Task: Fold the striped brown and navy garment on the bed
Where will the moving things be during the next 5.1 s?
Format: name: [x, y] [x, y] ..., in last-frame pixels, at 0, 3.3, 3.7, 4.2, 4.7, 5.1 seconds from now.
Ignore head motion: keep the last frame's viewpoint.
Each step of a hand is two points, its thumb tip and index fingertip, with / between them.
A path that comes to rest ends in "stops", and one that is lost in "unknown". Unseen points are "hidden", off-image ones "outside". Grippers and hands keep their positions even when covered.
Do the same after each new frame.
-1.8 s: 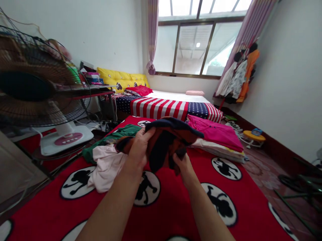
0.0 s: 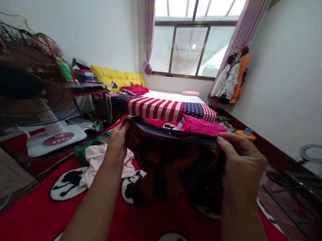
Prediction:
brown and navy striped shirt: [171, 164] [170, 173] [173, 176] [176, 171] [170, 169] [173, 170]
left hand: [134, 120]/[133, 121] [149, 141]/[148, 133] [166, 152]/[167, 152] [164, 195]/[167, 175] [165, 198]/[167, 176] [159, 193]/[165, 175]
right hand: [220, 136]/[220, 133] [200, 141]/[201, 138] [206, 137]/[202, 136] [211, 138]/[208, 136] [182, 157]/[181, 149] [198, 201]/[192, 189]

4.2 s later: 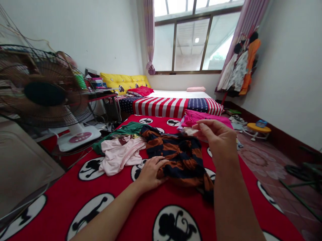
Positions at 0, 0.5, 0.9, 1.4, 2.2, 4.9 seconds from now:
brown and navy striped shirt: [177, 159] [172, 157] [173, 158] [163, 165] [171, 188] [170, 192]
left hand: [167, 178]/[169, 162] [167, 180]/[169, 163] [162, 176]/[167, 162] [130, 147]/[136, 151] [177, 188]/[178, 169] [177, 178]/[180, 162]
right hand: [199, 123]/[197, 122] [176, 141]/[177, 137] [198, 183]/[192, 173] [218, 181]/[211, 173] [196, 158]/[199, 149] [222, 173]/[225, 174]

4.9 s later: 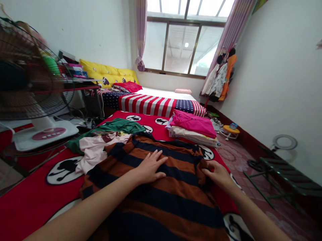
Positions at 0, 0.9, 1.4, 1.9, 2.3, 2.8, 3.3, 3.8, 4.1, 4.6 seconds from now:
brown and navy striped shirt: [157, 189] [157, 188] [160, 186] [158, 183] [156, 181] [151, 180] [155, 177] [155, 180] [152, 180] [149, 176]
right hand: [204, 168]/[207, 169] [206, 158]/[206, 158] [196, 146]/[194, 144] unknown

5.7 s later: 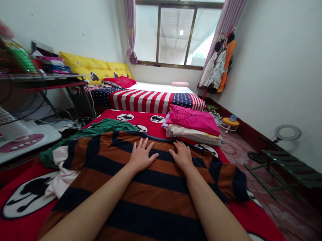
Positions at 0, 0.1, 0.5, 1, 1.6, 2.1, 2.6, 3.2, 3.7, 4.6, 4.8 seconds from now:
brown and navy striped shirt: [150, 191] [150, 191] [151, 188] [151, 189] [147, 193] [147, 194] [148, 194] [151, 192] [155, 195] stops
right hand: [171, 150]/[172, 143] [174, 148]/[176, 142] [192, 145]/[193, 143] [194, 145]/[198, 145] [232, 170]/[232, 169] [228, 194]/[219, 176] [250, 179]/[249, 180] [226, 160]/[229, 166] [183, 162]/[181, 150] [176, 152]/[184, 145] [176, 152]/[184, 145]

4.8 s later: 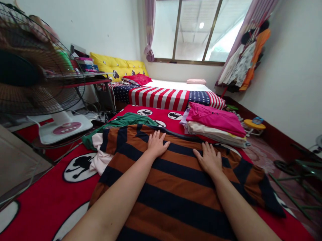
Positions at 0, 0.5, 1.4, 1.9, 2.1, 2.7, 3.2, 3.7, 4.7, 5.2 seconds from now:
brown and navy striped shirt: [169, 186] [169, 186] [169, 186] [168, 185] [167, 185] [168, 189] [174, 193] [179, 194] [191, 199] [188, 192]
left hand: [170, 141]/[165, 133] [170, 154]/[164, 141] [148, 196]/[157, 182] [112, 140]/[105, 139] [115, 144]/[110, 145] [128, 123]/[126, 125] [126, 195]/[121, 185] [110, 217]/[102, 217] outside outside
right hand: [195, 148]/[203, 143] [196, 150]/[202, 141] [224, 206]/[220, 192] [194, 180]/[193, 178] [194, 180]/[194, 178] [195, 182]/[194, 179] [196, 180]/[193, 177] [195, 181]/[193, 178] [195, 176]/[191, 169] [176, 153]/[181, 151]

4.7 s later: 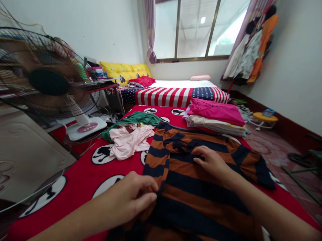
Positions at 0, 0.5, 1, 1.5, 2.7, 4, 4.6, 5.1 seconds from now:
brown and navy striped shirt: [194, 182] [193, 178] [198, 176] [198, 174] [193, 159] [195, 172] [198, 177] [199, 179]
left hand: [155, 194]/[155, 198] [162, 205]/[165, 213] [180, 212]/[182, 214] [177, 143]/[179, 136] [183, 146]/[180, 136] [188, 160]/[193, 155] [189, 159]/[193, 156] [190, 155]/[194, 153]
right hand: [195, 160]/[192, 155] [179, 143]/[183, 141] [188, 129]/[188, 128] [193, 137]/[192, 136] [166, 122]/[166, 122] [198, 159]/[194, 151] [246, 161]/[251, 155] [239, 139]/[239, 140]

